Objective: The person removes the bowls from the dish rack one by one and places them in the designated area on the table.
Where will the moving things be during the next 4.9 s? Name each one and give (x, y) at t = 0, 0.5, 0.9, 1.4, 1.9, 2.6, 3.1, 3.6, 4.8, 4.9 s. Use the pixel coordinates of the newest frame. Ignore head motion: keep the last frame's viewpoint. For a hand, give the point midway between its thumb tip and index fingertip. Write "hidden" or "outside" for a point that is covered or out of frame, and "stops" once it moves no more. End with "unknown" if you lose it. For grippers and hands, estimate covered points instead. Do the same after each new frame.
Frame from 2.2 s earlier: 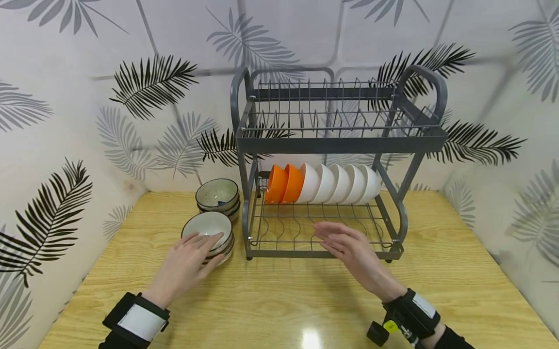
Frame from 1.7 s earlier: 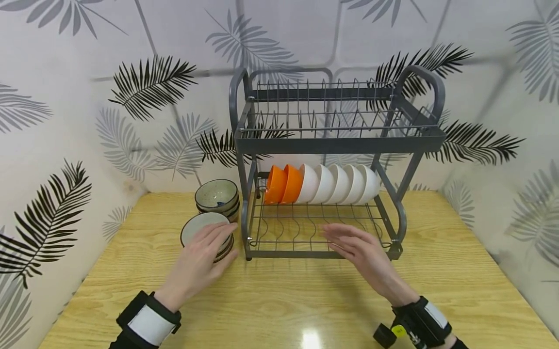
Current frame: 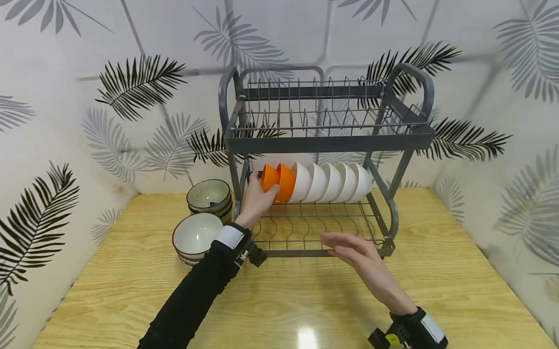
orange bowl: (271, 181) (272, 182) (273, 182) (271, 182) (269, 180) (278, 178) (289, 201) (302, 228) (319, 230) (322, 230)
left hand: (269, 177) (273, 179) (271, 180) (267, 178) (267, 180) (276, 187) (288, 212) (295, 238) (310, 249) (309, 248)

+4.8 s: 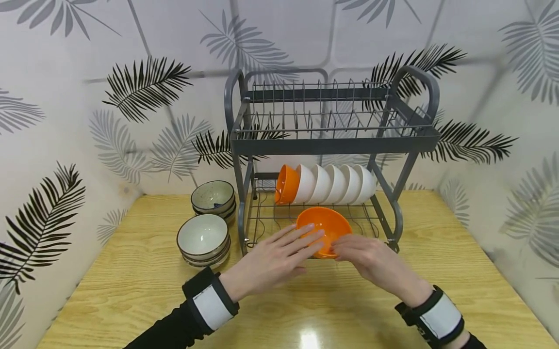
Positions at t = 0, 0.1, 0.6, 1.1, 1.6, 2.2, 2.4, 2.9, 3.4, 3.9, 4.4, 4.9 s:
orange bowl: (324, 232) (327, 232) (346, 228) (369, 225) (404, 216) (440, 211) (440, 212) (424, 210) (408, 213) stops
left hand: (314, 251) (314, 250) (298, 239) unknown
right hand: (332, 250) (335, 249) (351, 249) (373, 245) (405, 239) (432, 234) (432, 231) (415, 226) (400, 224) (394, 228) (396, 227) (393, 220)

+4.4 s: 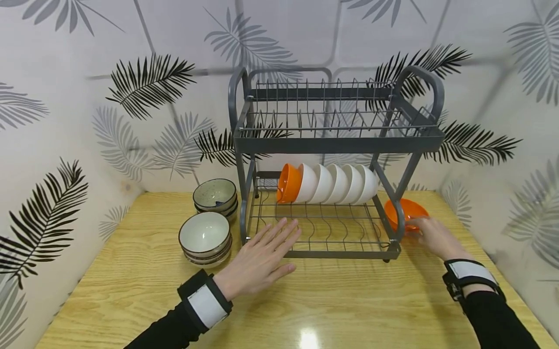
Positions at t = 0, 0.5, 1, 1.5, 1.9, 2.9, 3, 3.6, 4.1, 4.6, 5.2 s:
left hand: (297, 241) (299, 232) (298, 220) (292, 202) (292, 191) (291, 180) (292, 181) (288, 183) (286, 181) (283, 178) (283, 185)
right hand: (398, 227) (395, 221) (401, 217) (406, 219) (409, 224) (404, 229) (404, 228) (402, 229) (402, 228) (402, 229) (398, 226)

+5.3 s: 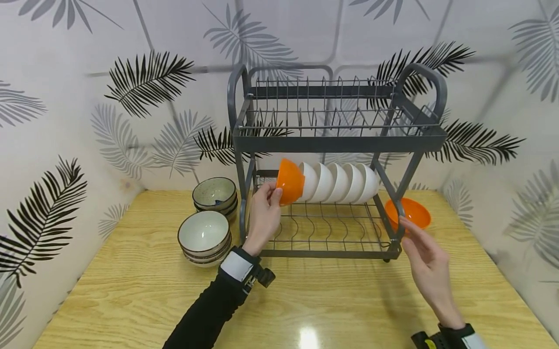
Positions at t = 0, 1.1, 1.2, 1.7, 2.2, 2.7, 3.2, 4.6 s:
orange bowl: (290, 181) (301, 216) (302, 219) (313, 227) (320, 225) (360, 207) (387, 207) (422, 203)
left hand: (284, 187) (299, 227) (301, 231) (303, 240) (311, 239) (310, 227) stops
right hand: (394, 225) (328, 221) (324, 223) (314, 242) (319, 244) (355, 234) (379, 232) (410, 215)

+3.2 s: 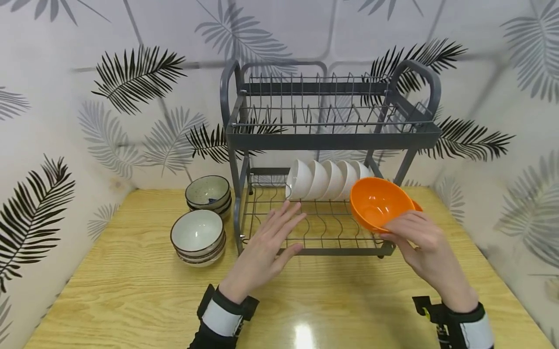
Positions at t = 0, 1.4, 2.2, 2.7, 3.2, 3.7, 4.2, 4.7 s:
orange bowl: (382, 205) (416, 201) (402, 206) stops
right hand: (373, 230) (403, 212) (392, 217) (396, 208) (418, 195) (362, 192) (341, 200) (345, 200)

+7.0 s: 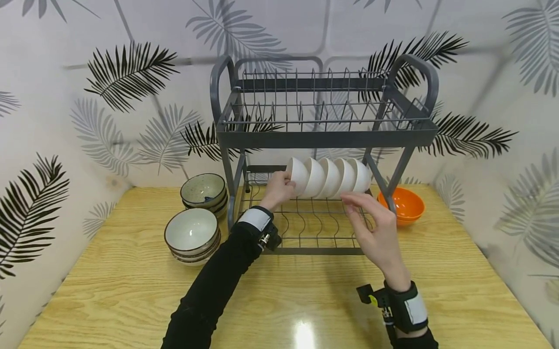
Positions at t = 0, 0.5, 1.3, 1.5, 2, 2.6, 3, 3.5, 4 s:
white bowl: (297, 176) (298, 176) (291, 174) (291, 179) (291, 190) (298, 211) (299, 218) (298, 222) (303, 219)
left hand: (296, 180) (294, 178) (285, 181) (286, 187) (284, 198) (290, 216) (294, 226) (294, 232) (298, 228)

